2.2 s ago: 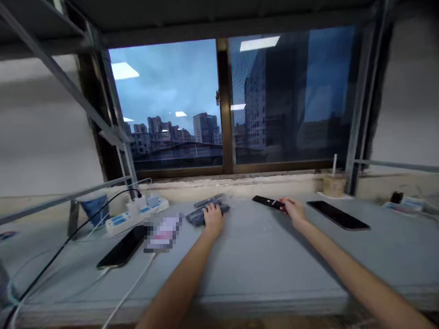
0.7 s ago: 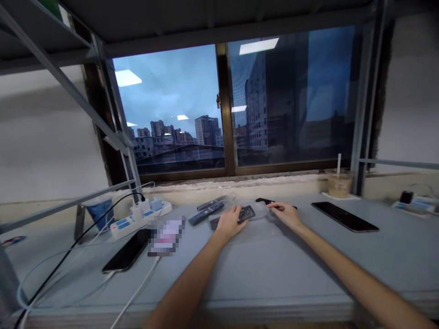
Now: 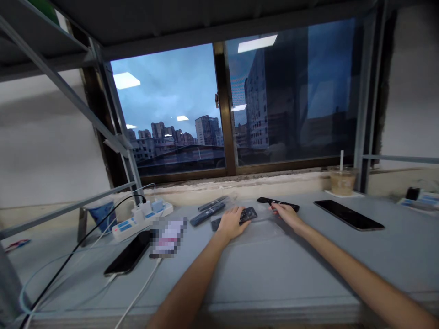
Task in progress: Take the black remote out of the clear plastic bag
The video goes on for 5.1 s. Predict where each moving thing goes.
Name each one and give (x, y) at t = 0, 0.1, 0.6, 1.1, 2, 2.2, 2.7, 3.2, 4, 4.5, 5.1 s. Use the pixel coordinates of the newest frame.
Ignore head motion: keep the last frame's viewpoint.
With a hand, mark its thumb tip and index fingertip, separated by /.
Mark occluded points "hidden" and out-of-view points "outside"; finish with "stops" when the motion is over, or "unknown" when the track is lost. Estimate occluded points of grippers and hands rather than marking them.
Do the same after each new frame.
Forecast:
right hand: (272, 204)/(267, 210) (272, 204)/(267, 211) (266, 214)/(263, 214) (263, 211)/(265, 220) (262, 218)/(262, 220) (263, 216)/(261, 218) (270, 205)/(272, 208) (274, 203)/(272, 208) (263, 216)/(262, 219) (262, 214)/(261, 217) (265, 220)/(263, 222)

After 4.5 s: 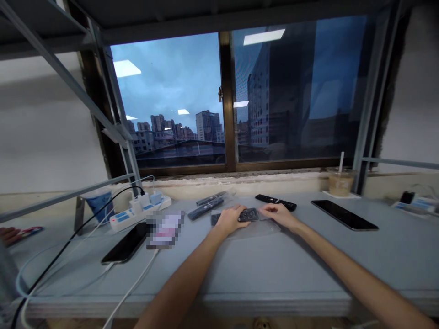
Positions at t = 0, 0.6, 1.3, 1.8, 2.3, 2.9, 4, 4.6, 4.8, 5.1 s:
black remote control: (235, 217) (235, 217) (238, 215) (244, 213) (259, 204) (283, 198) (261, 206) (266, 205) stops
clear plastic bag: (242, 216) (243, 216) (243, 215) (242, 213) (242, 209) (237, 212) (238, 227) stops
left hand: (250, 223)/(248, 212) (250, 224)/(248, 213) (250, 223)/(250, 210) (250, 221)/(249, 208) (246, 218)/(244, 207) (240, 205)/(238, 209) (262, 233)/(258, 222) (268, 244)/(265, 218) (267, 244)/(263, 223) (266, 237)/(265, 223)
right hand: (260, 211)/(259, 214) (262, 217)/(261, 218) (259, 212)/(259, 219) (262, 210)/(259, 211) (280, 194)/(276, 198) (302, 191)/(301, 191) (270, 212)/(270, 206) (276, 212)/(275, 204) stops

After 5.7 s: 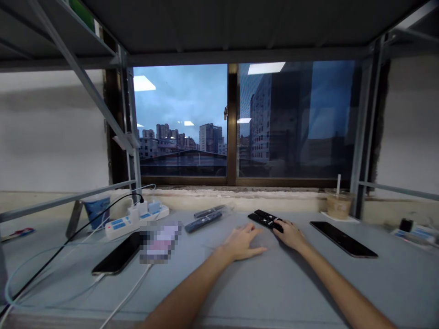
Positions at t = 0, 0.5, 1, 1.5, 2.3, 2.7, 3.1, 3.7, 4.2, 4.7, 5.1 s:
left hand: (267, 251)/(264, 231) (262, 256)/(260, 239) (264, 241)/(263, 228) (265, 254)/(263, 239) (270, 252)/(274, 236) (268, 257)/(272, 248) (260, 253)/(264, 245) (260, 254)/(263, 246) (260, 253)/(263, 246) (261, 253)/(264, 246) (264, 254)/(261, 244)

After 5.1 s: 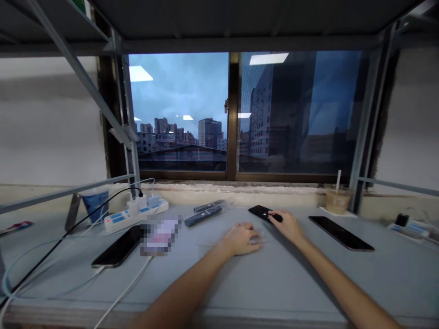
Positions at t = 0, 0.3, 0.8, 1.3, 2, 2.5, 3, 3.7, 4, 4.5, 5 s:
clear plastic bag: (235, 242) (235, 241) (235, 240) (235, 240) (235, 238) (236, 237) (236, 232) stops
left hand: (263, 247)/(260, 238) (263, 245)/(263, 239) (264, 245)/(259, 231) (254, 236)/(249, 232) (249, 225)/(244, 229) (248, 225)/(242, 232) (248, 224)/(245, 226) (247, 226)/(242, 224) (245, 224)/(241, 227) (244, 225)/(242, 226) (242, 227)/(243, 228)
right hand: (271, 216)/(269, 214) (262, 221)/(258, 220) (259, 227)/(256, 226) (257, 233)/(255, 228) (259, 224)/(257, 227) (258, 222)/(261, 225) (258, 224)/(257, 225) (259, 229)/(254, 226) (259, 225)/(253, 224) (257, 228)/(255, 228) (256, 231)/(254, 227)

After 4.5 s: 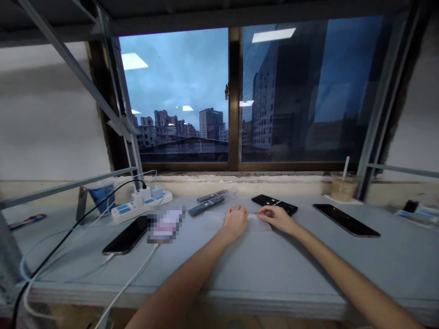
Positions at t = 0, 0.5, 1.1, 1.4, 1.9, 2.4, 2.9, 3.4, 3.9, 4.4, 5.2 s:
left hand: (246, 214)/(245, 215) (245, 216)/(246, 217) (256, 218)/(253, 215) (260, 226)/(259, 224) (258, 219)/(257, 221) (251, 214)/(253, 217) (251, 217)/(252, 219) stops
right hand: (260, 216)/(258, 216) (259, 219)/(257, 216) (261, 217)/(258, 217) (263, 212)/(258, 208) (262, 213)/(258, 214) (263, 211)/(261, 215) (264, 212)/(264, 215) (265, 208)/(266, 212) stops

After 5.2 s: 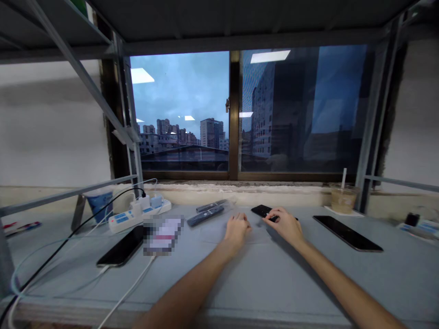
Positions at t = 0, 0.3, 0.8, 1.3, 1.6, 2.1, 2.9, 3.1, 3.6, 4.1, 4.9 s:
black remote control: (206, 216) (206, 216) (206, 216) (206, 216) (206, 216) (206, 216) (206, 216) (206, 216) (206, 216) (225, 216) (233, 221)
clear plastic bag: (209, 214) (209, 214) (209, 214) (209, 214) (209, 214) (209, 214) (209, 214) (209, 214) (211, 214) (231, 215) (241, 218)
left hand: (250, 228)/(250, 231) (250, 223)/(250, 227) (251, 227)/(252, 231) (251, 231)/(250, 232) (250, 228)/(247, 229) (250, 225)/(249, 228) (257, 228)/(254, 229) (252, 223)/(248, 223) (213, 219)/(208, 214) (226, 222)/(226, 211) (233, 229)/(235, 218)
right hand: (265, 218)/(268, 222) (266, 217)/(267, 221) (267, 217)/(266, 221) (267, 220)/(266, 223) (267, 218)/(267, 221) (261, 222)/(261, 226) (261, 225)/(260, 227) (261, 224)/(260, 226) (262, 223)/(260, 226) (264, 220)/(261, 221) (271, 213)/(270, 217)

